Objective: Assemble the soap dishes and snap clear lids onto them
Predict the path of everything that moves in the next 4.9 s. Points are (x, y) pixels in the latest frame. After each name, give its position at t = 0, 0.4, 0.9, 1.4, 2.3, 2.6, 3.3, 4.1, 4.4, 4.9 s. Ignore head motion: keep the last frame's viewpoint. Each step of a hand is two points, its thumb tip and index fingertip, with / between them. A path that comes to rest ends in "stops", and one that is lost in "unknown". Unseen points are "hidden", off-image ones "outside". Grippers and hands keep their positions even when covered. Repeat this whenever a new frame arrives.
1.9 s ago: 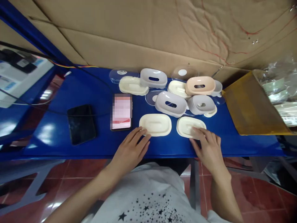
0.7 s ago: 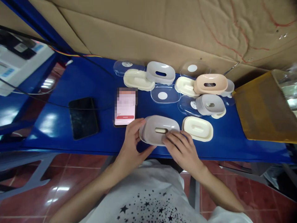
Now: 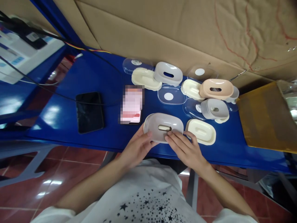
gray slotted soap tray: (163, 128) (163, 126) (163, 126) (165, 128) (160, 128) (160, 129) (157, 106) stops
clear lid with sticker: (172, 95) (172, 95) (171, 96) (169, 119) (162, 125) (161, 127) (159, 105) stops
cream soap dish base: (146, 79) (146, 79) (146, 79) (146, 79) (146, 79) (146, 79) (146, 79) (144, 78) (148, 77) (164, 103)
gray slotted soap tray: (168, 74) (168, 74) (168, 74) (168, 74) (168, 74) (168, 74) (166, 70) (166, 70) (163, 74) (181, 97)
left hand: (154, 130)/(156, 116) (152, 127)/(155, 115) (150, 123)/(154, 114) (152, 124)/(157, 114) (150, 125)/(156, 115) (150, 125)/(158, 116) (138, 119)/(132, 100) (156, 141)/(164, 132) (152, 142)/(159, 134) (145, 115)/(164, 112)
right hand: (174, 144)/(163, 138) (170, 144)/(162, 137) (177, 104)/(170, 96) (184, 112)/(175, 108) (154, 140)/(153, 116) (156, 140)/(154, 115) (158, 79)/(152, 73) (150, 86)/(149, 82) (156, 84)/(156, 85) (181, 118)/(178, 117)

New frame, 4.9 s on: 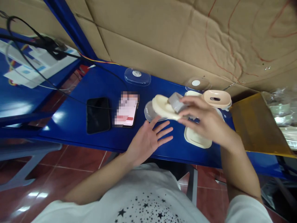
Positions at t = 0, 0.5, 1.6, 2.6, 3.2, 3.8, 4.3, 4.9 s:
cream soap dish base: (166, 108) (155, 140) (151, 138) hidden hidden hidden hidden hidden
gray slotted soap tray: (180, 103) (175, 137) (150, 138) (159, 137) (167, 99) stops
clear lid with sticker: (137, 77) (137, 77) (140, 77) (160, 136) (167, 97) stops
cream soap dish base: (198, 136) (198, 136) (198, 136) (198, 136) (196, 135) (165, 136) (161, 131) (162, 132)
gray slotted soap tray: (219, 115) (219, 115) (219, 115) (219, 115) (219, 115) (219, 115) (215, 115) (166, 130)
left hand: (150, 117)/(165, 116) (152, 127)/(165, 120) (139, 129)/(154, 130) (141, 134)/(154, 134) (153, 145)/(160, 142) (158, 125)/(165, 123) (152, 122)/(160, 120) (148, 124)/(160, 123)
right hand: (180, 121)/(177, 119) (174, 157)/(162, 151) (142, 88)/(141, 75) (160, 150)/(158, 131) (191, 130)/(190, 119) (184, 132)/(182, 119) (206, 125)/(213, 112) (162, 144)/(156, 136)

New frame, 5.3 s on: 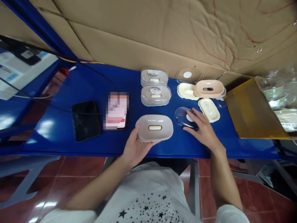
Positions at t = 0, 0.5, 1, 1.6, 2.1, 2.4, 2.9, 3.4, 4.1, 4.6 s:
gray slotted soap tray: (155, 128) (157, 132) (159, 129) (160, 114) stops
clear lid with sticker: (187, 118) (157, 130) (159, 127) (161, 112) stops
cream soap dish base: (209, 110) (209, 110) (209, 110) (209, 108) (174, 134) (171, 137) (169, 134) (179, 139) (177, 142) (178, 142)
peach slotted soap tray: (209, 89) (209, 89) (209, 89) (209, 89) (209, 89) (210, 88) (181, 135) (178, 141) (176, 145) (177, 145)
left hand: (139, 122)/(150, 116) (140, 122)/(159, 123) (142, 124)/(155, 120) (168, 161)/(174, 147) (155, 127)/(169, 123) (156, 131)/(166, 126) (164, 129)/(180, 131) (164, 134)/(173, 131) (167, 145)/(176, 134) (169, 141)/(175, 133)
right hand: (184, 127)/(187, 111) (159, 148)/(156, 126) (161, 143)/(159, 122) (203, 111)/(205, 106) (190, 111)/(184, 103) (196, 98)/(196, 88) (178, 153)/(177, 141) (184, 127)/(175, 115) (182, 135)/(171, 129) (194, 111)/(185, 101)

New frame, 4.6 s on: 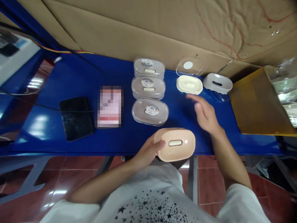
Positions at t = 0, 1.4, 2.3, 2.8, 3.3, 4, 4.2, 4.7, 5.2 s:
cream soap dish base: (175, 143) (176, 137) (178, 139) (175, 138) hidden hidden hidden hidden hidden
peach slotted soap tray: (174, 144) (175, 138) (175, 138) (174, 138) (174, 142) (175, 143) (175, 143) (173, 141) (172, 140)
clear lid with sticker: (191, 67) (191, 67) (191, 68) (183, 129) (175, 140) (176, 144) (175, 145) (174, 142) (172, 141)
gray slotted soap tray: (218, 84) (213, 86) (188, 87) stops
left hand: (166, 141)/(173, 130) (161, 130)/(170, 126) (163, 130)/(172, 127) (161, 127)/(175, 126) (161, 127)/(183, 130) (159, 130)/(174, 129) (157, 129)/(168, 126) (156, 127)/(169, 127) (151, 135)/(154, 125)
right hand: (193, 107)/(184, 96) (212, 98)/(210, 91) (189, 77)/(190, 62) (187, 130)/(181, 123) (178, 159)/(176, 154) (173, 156)/(172, 161) (170, 158)/(168, 163) (171, 155)/(168, 158) (174, 153)/(172, 137)

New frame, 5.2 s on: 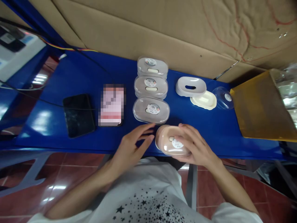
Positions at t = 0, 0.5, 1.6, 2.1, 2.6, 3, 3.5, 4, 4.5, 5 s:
gray slotted soap tray: (151, 111) (177, 107) (193, 89) stops
clear lid with sticker: (151, 110) (178, 105) (194, 87) stops
peach slotted soap tray: (173, 141) (175, 143) (180, 102) stops
clear lid with sticker: (174, 141) (175, 143) (180, 100) stops
cream soap dish base: (204, 100) (204, 100) (191, 133) (163, 127) (152, 134) (163, 133) (166, 135) (168, 135) (165, 139) (167, 130)
gray slotted soap tray: (191, 87) (191, 87) (191, 87) (211, 85) (170, 129) (165, 132) (166, 134) (168, 136) (166, 139) (168, 131)
clear lid with sticker: (224, 98) (224, 98) (224, 98) (224, 98) (224, 98) (224, 98) (226, 99) (203, 114) (168, 138) (170, 130)
left hand: (152, 134)/(156, 125) (166, 116)/(175, 108) (178, 138)/(182, 114) (150, 116)/(158, 110) (151, 119)/(162, 119) (151, 119)/(163, 119) (152, 120)/(164, 121) (154, 121)/(166, 122) (154, 121)/(170, 126) (145, 129)/(141, 110)
right hand: (175, 154)/(174, 138) (175, 156)/(174, 139) (191, 147)/(185, 143) (210, 94)/(208, 86) (182, 141)/(179, 135) (176, 144)/(170, 139) (218, 109)/(228, 101) unknown

